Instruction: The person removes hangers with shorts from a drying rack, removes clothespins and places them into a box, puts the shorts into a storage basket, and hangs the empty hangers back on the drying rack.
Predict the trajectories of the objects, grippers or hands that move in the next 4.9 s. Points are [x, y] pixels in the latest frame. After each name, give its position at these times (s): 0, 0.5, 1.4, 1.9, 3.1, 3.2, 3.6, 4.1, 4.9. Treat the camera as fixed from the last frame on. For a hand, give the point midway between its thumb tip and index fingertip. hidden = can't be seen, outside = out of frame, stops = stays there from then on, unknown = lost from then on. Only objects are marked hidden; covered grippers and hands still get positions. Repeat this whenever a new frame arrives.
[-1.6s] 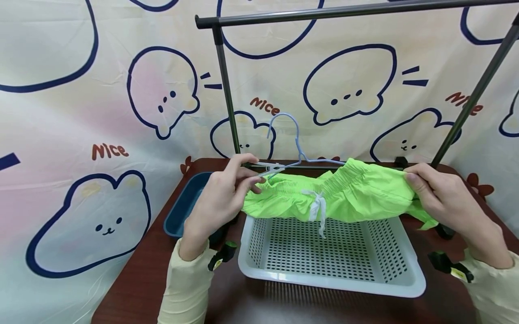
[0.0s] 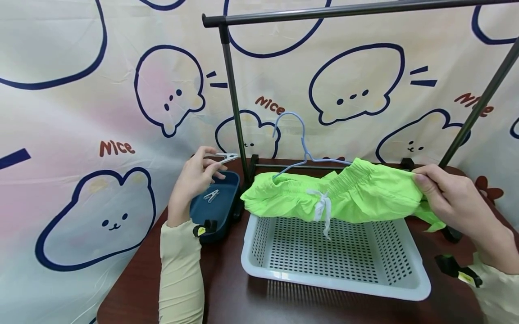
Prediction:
pale grey clothespin: [228, 157] [224, 162] [223, 171] [223, 180] [221, 198] stops
left hand: [214, 159] [211, 162] [211, 170] [214, 180] [215, 190] [215, 190] [220, 184] [229, 175] [247, 175]

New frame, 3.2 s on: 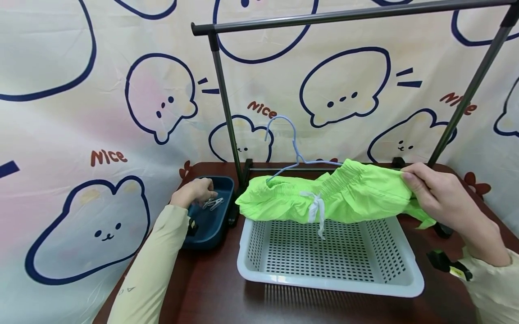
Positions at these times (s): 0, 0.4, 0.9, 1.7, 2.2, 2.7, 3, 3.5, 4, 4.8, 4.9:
light blue wire hanger: [301, 168] [301, 168] [301, 168] [302, 168] [301, 168] [302, 168] [300, 168] [299, 171] [297, 174] [293, 186] [293, 186]
left hand: [210, 195] [214, 189] [224, 180] [241, 179] [250, 184] [257, 190] [258, 190] [259, 189] [261, 190] [270, 197] [271, 197]
right hand: [396, 177] [396, 178] [396, 177] [397, 177] [397, 176] [397, 176] [396, 177] [390, 181] [384, 185] [381, 190] [382, 190]

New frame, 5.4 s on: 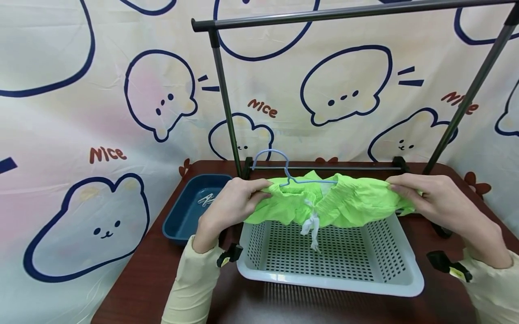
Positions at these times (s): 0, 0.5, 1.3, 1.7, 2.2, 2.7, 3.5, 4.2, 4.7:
neon green shorts: [326, 201] [327, 197] [330, 191] [332, 188] [332, 184] [332, 184] [325, 197] [324, 206] [324, 208]
light blue wire hanger: [290, 184] [284, 178] [276, 172] [273, 169] [270, 164] [268, 158] [278, 164] [286, 168] [291, 171]
left hand: [268, 194] [263, 188] [255, 185] [252, 184] [247, 182] [246, 177] [258, 179] [263, 182] [268, 185]
right hand: [384, 188] [397, 183] [411, 171] [417, 168] [422, 167] [422, 168] [398, 195] [391, 201] [414, 162]

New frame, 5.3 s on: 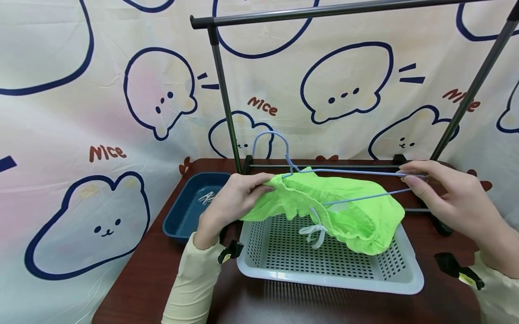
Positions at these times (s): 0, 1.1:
light blue wire hanger: [296, 175] [320, 179]
right hand: [398, 177] [423, 181]

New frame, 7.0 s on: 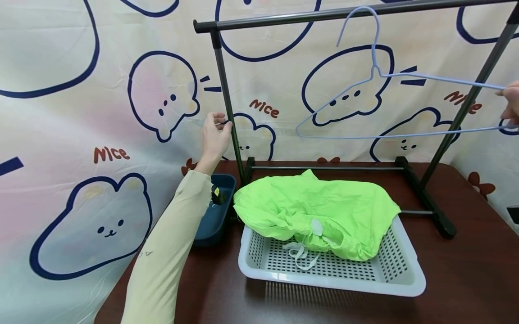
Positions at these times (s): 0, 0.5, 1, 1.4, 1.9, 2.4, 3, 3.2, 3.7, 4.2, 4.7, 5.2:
light blue wire hanger: hidden hidden [379, 66] [368, 60] [358, 61] [355, 67] [352, 74] [350, 77] [343, 85] [339, 87] [334, 89] [333, 89]

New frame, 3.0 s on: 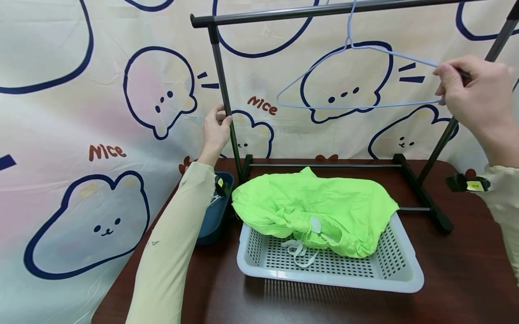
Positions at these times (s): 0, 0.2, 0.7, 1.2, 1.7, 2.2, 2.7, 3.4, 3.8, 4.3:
light blue wire hanger: [351, 70] [349, 74] [343, 81] [339, 84] [334, 86] stops
left hand: [224, 111] [224, 111] [224, 111] [225, 112] [224, 115] [219, 123] [219, 127] [233, 145] [237, 154] [244, 169]
right hand: [436, 68] [433, 71] [421, 84] [399, 107] [392, 114] [408, 113] [403, 122] [379, 150] [373, 161] [368, 175]

